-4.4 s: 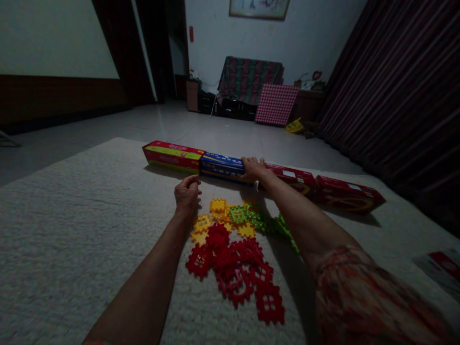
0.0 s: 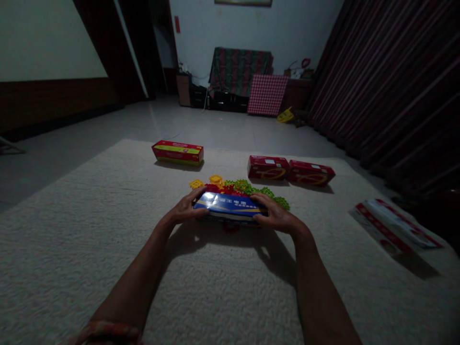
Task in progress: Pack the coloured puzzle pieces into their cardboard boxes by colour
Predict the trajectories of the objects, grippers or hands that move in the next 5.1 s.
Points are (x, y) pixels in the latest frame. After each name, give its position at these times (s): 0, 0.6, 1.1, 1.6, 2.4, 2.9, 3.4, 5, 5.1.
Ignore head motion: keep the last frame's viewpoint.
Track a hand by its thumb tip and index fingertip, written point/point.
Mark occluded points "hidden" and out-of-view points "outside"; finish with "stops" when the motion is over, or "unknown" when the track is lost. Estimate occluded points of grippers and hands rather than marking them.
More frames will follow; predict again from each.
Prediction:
blue cardboard box: (229, 207) (227, 206) (229, 209) (230, 209) (230, 207) (229, 208) (229, 209) (233, 200) (233, 198)
left hand: (208, 211)/(208, 188) (209, 208)/(214, 191) (208, 194)/(210, 191) (209, 201)/(209, 189) (206, 187)/(203, 177) (208, 188)/(206, 184) (201, 193)/(204, 189) (198, 188)/(203, 183) (198, 187)/(202, 181)
right hand: (254, 217)/(247, 199) (251, 212)/(245, 200) (249, 201)/(243, 196) (251, 193)/(245, 194) (264, 176)/(267, 181) (248, 193)/(254, 189) unknown

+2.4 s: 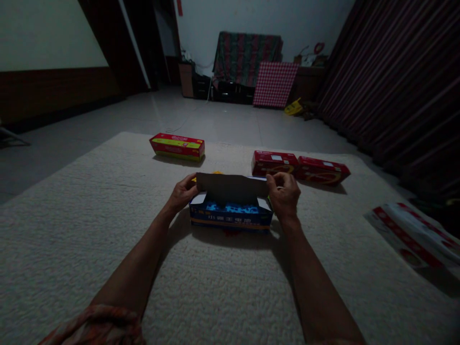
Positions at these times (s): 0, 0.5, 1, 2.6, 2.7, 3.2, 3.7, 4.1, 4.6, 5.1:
blue cardboard box: (231, 209) (230, 209) (230, 211) (234, 200) (235, 198) (235, 188) (234, 182) (235, 179) stops
bunch of blue puzzle pieces: (231, 208) (231, 208) (229, 212) (234, 208) (235, 205) (234, 195) (233, 193) (234, 202) (232, 208) (231, 219)
left hand: (204, 186)/(202, 174) (207, 187)/(206, 182) (199, 193)/(203, 188) (196, 187)/(201, 181) (196, 186)/(201, 179) (198, 184)/(203, 172) (200, 190)/(206, 170) (201, 189)/(204, 172) (200, 189)/(200, 171) (198, 188)/(197, 169)
right hand: (270, 175)/(273, 180) (251, 193)/(257, 188) unknown

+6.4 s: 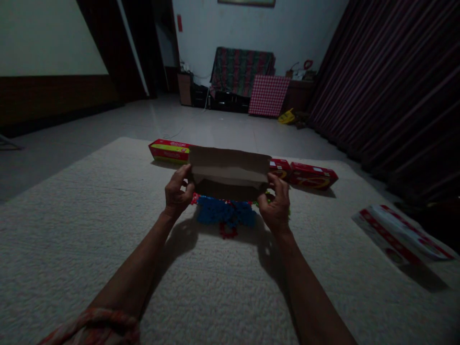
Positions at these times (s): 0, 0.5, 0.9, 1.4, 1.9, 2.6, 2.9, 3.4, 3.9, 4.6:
blue cardboard box: (229, 176) (228, 194) (228, 196) stops
left hand: (190, 183)/(192, 165) (194, 184)/(195, 173) (186, 175)/(187, 174) (182, 172)/(188, 171) (203, 186)/(200, 174) (200, 189)/(200, 169) (203, 186)/(203, 176) (194, 179)/(201, 175) (200, 186)/(203, 179) (201, 186)/(206, 183)
right hand: (263, 194)/(266, 174) (263, 192)/(262, 185) (264, 188)/(271, 183) (261, 189)/(262, 182) (265, 198)/(259, 182) (262, 193)/(271, 174) (268, 185)/(265, 183) (259, 192)/(260, 189) (257, 196)/(259, 191) (257, 198)/(259, 194)

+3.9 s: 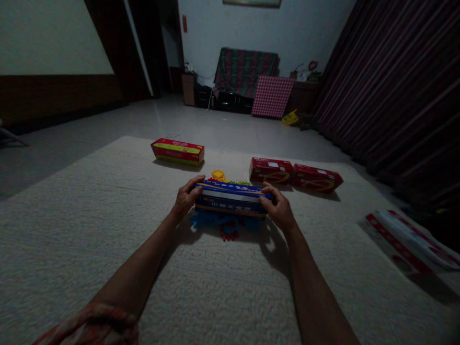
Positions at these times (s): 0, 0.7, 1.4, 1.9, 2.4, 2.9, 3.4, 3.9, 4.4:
blue cardboard box: (231, 199) (231, 199) (231, 200) (231, 200) (231, 199) (226, 197) (227, 149) (223, 154) (223, 155)
left hand: (202, 187)/(205, 179) (202, 186)/(208, 183) (203, 188)/(209, 181) (202, 193)/(210, 184) (202, 193)/(209, 184) (199, 184)/(205, 176) (184, 178)/(183, 174) stops
right hand: (259, 197)/(261, 193) (259, 200)/(261, 196) (258, 197)/(253, 191) (258, 201)/(252, 191) (250, 212)/(250, 191) (244, 207)/(234, 189) (237, 157)/(238, 145) (228, 158)/(233, 150) (226, 159)/(231, 150)

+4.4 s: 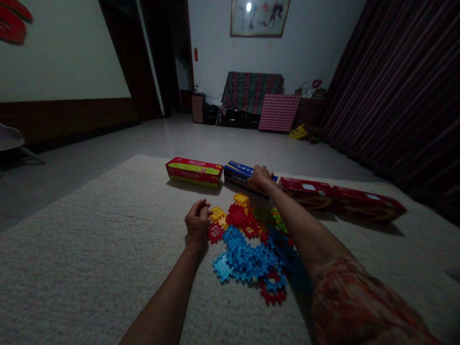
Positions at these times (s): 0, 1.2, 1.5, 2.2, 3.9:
red and yellow-green cardboard box: (195, 172) (196, 173) (195, 174) (179, 234) (276, 316)
right hand: (249, 181)/(253, 170) (216, 175)/(213, 176) (210, 178)/(209, 179) (221, 230)/(212, 233) (337, 333)/(319, 301)

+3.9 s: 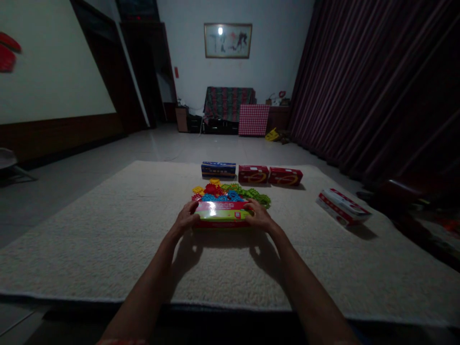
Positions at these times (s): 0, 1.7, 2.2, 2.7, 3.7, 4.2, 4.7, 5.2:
left hand: (198, 215)/(199, 202) (202, 218)/(203, 211) (205, 218)/(205, 211) (205, 211)/(204, 208) (197, 193)/(194, 188) (197, 198)/(199, 201) (197, 207)/(199, 206) (196, 207)/(198, 203)
right hand: (247, 217)/(242, 209) (247, 222)/(241, 209) (248, 221)/(242, 211) (246, 213)/(240, 209) (248, 197)/(246, 188) (247, 204)/(246, 203) (251, 210)/(247, 204) (253, 214)/(249, 206)

